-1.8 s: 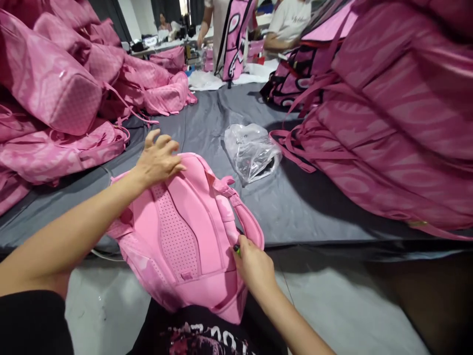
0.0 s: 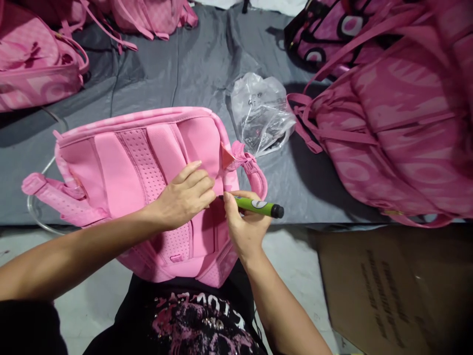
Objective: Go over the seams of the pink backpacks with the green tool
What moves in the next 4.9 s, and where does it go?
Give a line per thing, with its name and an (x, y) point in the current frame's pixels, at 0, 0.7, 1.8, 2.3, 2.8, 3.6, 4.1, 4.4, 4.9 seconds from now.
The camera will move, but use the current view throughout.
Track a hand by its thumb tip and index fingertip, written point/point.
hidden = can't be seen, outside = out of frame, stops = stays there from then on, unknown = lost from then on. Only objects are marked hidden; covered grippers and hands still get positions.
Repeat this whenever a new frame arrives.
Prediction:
pink camouflage backpack: (152, 192) (150, 190) (196, 270) (218, 267) (226, 253) (218, 241) (219, 236) (222, 235) (216, 234)
green pen-shaped tool: (253, 205) (250, 201) hidden (251, 259) (267, 253) (245, 221) (252, 215) (244, 211) (241, 214)
left hand: (211, 194)/(209, 194) (209, 193)/(207, 194) (257, 280)/(225, 263) (217, 198)/(236, 162) (218, 209)/(260, 171) (221, 183)/(241, 154) (213, 181)/(235, 150) (213, 179)/(230, 150) (210, 176)/(228, 152)

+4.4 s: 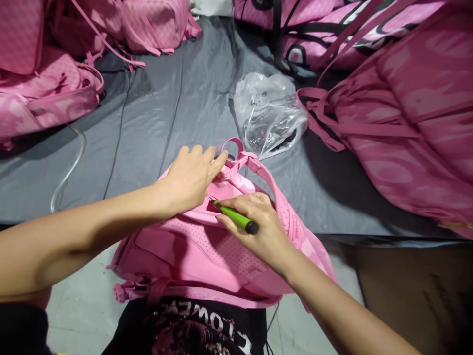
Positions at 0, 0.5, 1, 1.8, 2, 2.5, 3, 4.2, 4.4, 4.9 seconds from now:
pink camouflage backpack: (214, 242) (209, 240) (207, 239) (203, 238) (203, 239) (204, 239) (210, 248) (218, 249) (219, 249) (222, 252)
green pen-shaped tool: (236, 217) (231, 219) (235, 218) (224, 214) (223, 215) (223, 214) (224, 221) (209, 216) stops
left hand: (206, 183)/(224, 153) (203, 180)/(221, 155) (202, 181)/(221, 155) (203, 180)/(221, 155) (203, 180)/(220, 155) (203, 180)/(220, 155) (182, 203)/(214, 148) (177, 186)/(212, 157) (175, 195)/(213, 155) (175, 186)/(193, 148)
right hand: (216, 216)/(216, 207) (216, 209)/(215, 205) (219, 212)/(222, 205) (215, 212)/(214, 204) (216, 212)/(214, 203) (215, 213)/(214, 203) (214, 217)/(212, 207) (197, 215)/(196, 204) stops

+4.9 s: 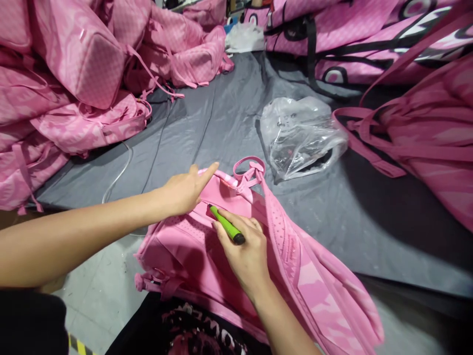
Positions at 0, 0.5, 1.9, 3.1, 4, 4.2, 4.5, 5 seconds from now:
pink camouflage backpack: (236, 264) (231, 256) (226, 254) (222, 244) (230, 235) (229, 236) (227, 240) (222, 256)
green pen-shaped tool: (227, 225) (220, 218) (214, 212) (412, 196) (352, 185) (357, 184) (343, 190) (402, 204)
black hang tag: hidden hidden hidden hidden (325, 154) (326, 154) (305, 170) (296, 205)
left hand: (198, 194)/(218, 164) (198, 195)/(218, 166) (197, 194)/(219, 165) (200, 188)/(217, 166) (198, 188)/(216, 166) (197, 188)/(216, 166) (196, 189)/(216, 166) (236, 188)/(241, 167)
right hand: (218, 222)/(217, 210) (208, 212)/(207, 204) (209, 210)/(208, 202) (361, 178)/(344, 170) (317, 165)/(309, 166) (323, 163)/(314, 162) (310, 179)/(301, 180) (331, 192)/(328, 189)

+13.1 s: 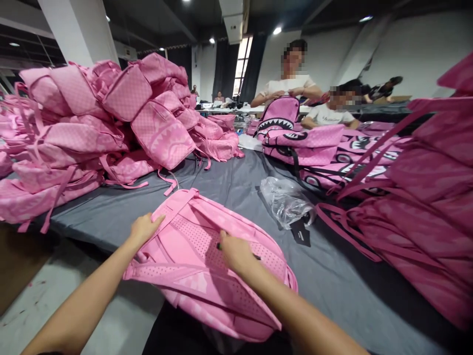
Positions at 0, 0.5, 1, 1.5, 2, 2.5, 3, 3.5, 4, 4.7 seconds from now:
green pen-shaped tool: (238, 251) (277, 329) (323, 353) (300, 285) (308, 294) (325, 300) (317, 303) (318, 301) (311, 297) (268, 302)
pink camouflage backpack: (211, 261) (207, 266) (232, 281) (234, 274) (242, 268) (232, 249) (231, 246) (230, 244) (231, 250) (243, 317)
left hand: (163, 214)/(153, 220) (184, 193)/(178, 193) (232, 210)/(222, 200) (281, 260)/(280, 252) (274, 234)/(257, 222) (272, 271)/(267, 264) (271, 264)/(268, 268) (272, 265)/(268, 268) (269, 265)/(263, 260) (230, 251)/(235, 251)
right hand: (230, 243)/(222, 231) (247, 305)/(255, 311) (275, 323)/(260, 292) (292, 283)/(300, 291) (341, 293)/(290, 273) (299, 274)/(297, 282) (288, 277)/(287, 279) (288, 277)/(287, 278) (285, 278)/(284, 279) (246, 274)/(240, 265)

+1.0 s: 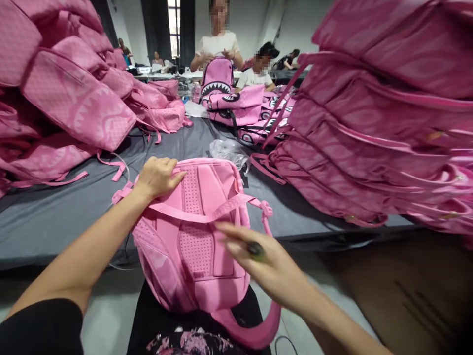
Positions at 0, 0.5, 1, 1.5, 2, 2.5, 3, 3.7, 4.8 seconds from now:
green pen-shaped tool: (253, 249) (244, 217) (248, 220) (258, 220) (254, 224) (255, 222) (250, 222) (221, 237) (225, 229)
pink camouflage backpack: (196, 235) (197, 229) (202, 222) (192, 210) (191, 208) (189, 208) (191, 211) (205, 256) (210, 239)
left hand: (184, 176)/(174, 170) (229, 204)/(228, 199) (223, 187)/(209, 182) (225, 216)/(221, 212) (223, 211)/(222, 215) (224, 211)/(222, 214) (222, 212)/(217, 210) (188, 212)/(193, 211) (205, 215)/(224, 190)
right hand: (224, 246)/(213, 231) (239, 218)/(244, 221) (266, 211)/(237, 212) (242, 210)/(242, 216) (236, 215)/(236, 217) (236, 215)/(236, 216) (234, 216)/(233, 217) (204, 225)/(197, 220) (217, 230)/(209, 220)

